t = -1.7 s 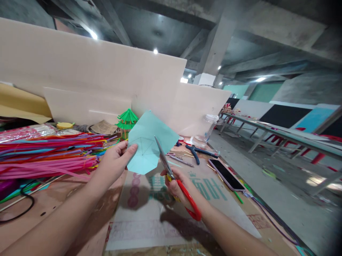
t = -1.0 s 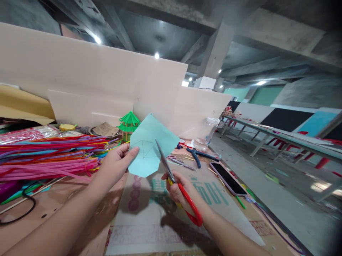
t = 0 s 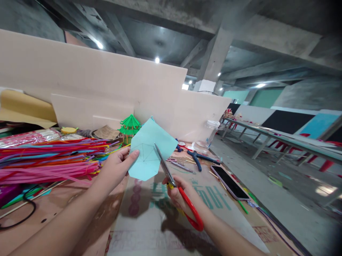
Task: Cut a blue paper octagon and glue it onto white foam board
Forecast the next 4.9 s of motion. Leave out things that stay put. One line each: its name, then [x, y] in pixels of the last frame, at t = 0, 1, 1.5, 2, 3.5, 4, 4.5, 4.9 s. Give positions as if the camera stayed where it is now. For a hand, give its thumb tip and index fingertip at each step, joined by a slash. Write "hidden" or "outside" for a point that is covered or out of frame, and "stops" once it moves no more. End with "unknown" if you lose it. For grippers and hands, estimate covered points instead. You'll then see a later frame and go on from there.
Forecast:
light blue paper octagon: [145, 159] [145, 160] [143, 151] [145, 155] [145, 160] stops

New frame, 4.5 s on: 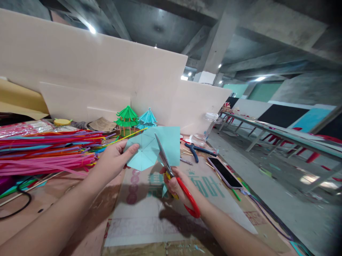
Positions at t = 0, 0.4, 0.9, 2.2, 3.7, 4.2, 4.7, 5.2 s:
left hand: [143, 145]/[139, 151] [143, 145]/[139, 152] [142, 145]/[138, 152] [142, 144]/[136, 153] [142, 145]/[135, 151] [143, 147]/[137, 154] stops

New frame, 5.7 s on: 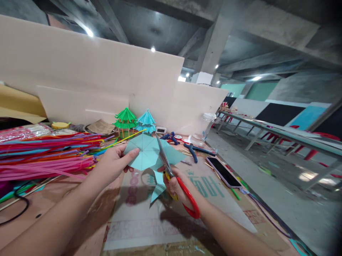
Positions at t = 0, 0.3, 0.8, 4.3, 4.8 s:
light blue paper octagon: [142, 151] [142, 152] [142, 152] [135, 154] [139, 153]
scissors with red and yellow handles: [172, 175] [171, 175] [171, 176] [179, 165] [179, 165]
light blue paper offcut: hidden hidden hidden [147, 180] [188, 154]
left hand: [142, 151]/[136, 158] [142, 150]/[136, 159] [141, 150]/[134, 158] [134, 153]/[134, 151] [136, 153]/[137, 151]
right hand: [171, 179]/[159, 173] [171, 178]/[159, 174] [171, 177]/[160, 174] [149, 192]/[147, 171] [187, 155]/[181, 158]

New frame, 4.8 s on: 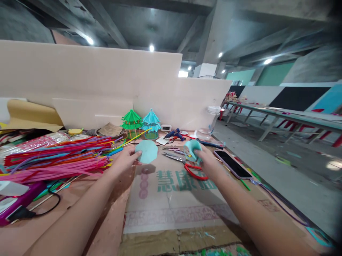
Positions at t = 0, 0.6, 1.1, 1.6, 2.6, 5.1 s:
light blue paper octagon: [146, 151] [152, 150] [150, 147] [149, 147] [160, 166] [161, 167]
left hand: [144, 151]/[145, 149] [149, 151]/[149, 149] [145, 147]/[146, 146] [144, 145]/[146, 144] [153, 169]/[153, 165] [159, 163]/[158, 157]
right hand: [192, 150]/[187, 153] [200, 142]/[200, 158] [197, 141]/[191, 157] outside [174, 169]/[167, 170] [184, 177]/[182, 175]

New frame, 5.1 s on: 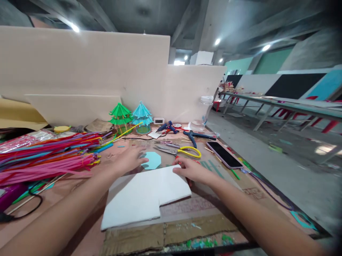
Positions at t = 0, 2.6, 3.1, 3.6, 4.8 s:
light blue paper octagon: [151, 161] hidden hidden [109, 134] [166, 179]
white foam board: [145, 197] [147, 176] [145, 172] [149, 190] [141, 202]
right hand: [174, 170]/[172, 168] [171, 187]/[161, 182] [171, 184]/[170, 190] [176, 157]/[175, 155] [170, 167]/[167, 154]

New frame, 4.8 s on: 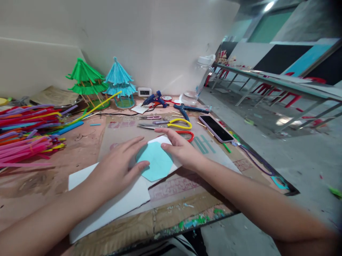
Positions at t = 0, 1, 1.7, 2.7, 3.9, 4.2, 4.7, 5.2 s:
light blue paper octagon: [154, 161] [149, 150] [148, 140] [142, 133] [128, 136] [128, 136] [123, 128] [118, 131]
white foam board: [123, 192] [126, 185] [134, 174] [134, 174] [128, 179] [129, 179] stops
left hand: [148, 162]/[148, 144] [138, 149]/[139, 141] [140, 144]/[133, 146] [138, 139]/[127, 143] [119, 127]/[123, 135] [123, 133]/[125, 128] [118, 129]/[119, 121] [117, 130]/[119, 122]
right hand: [160, 147]/[155, 132] [164, 131]/[159, 132] [155, 149]/[152, 143] [153, 154]/[138, 153] [146, 132]/[137, 134] [143, 133]/[137, 132] [130, 136]/[130, 104] [130, 117]/[123, 112]

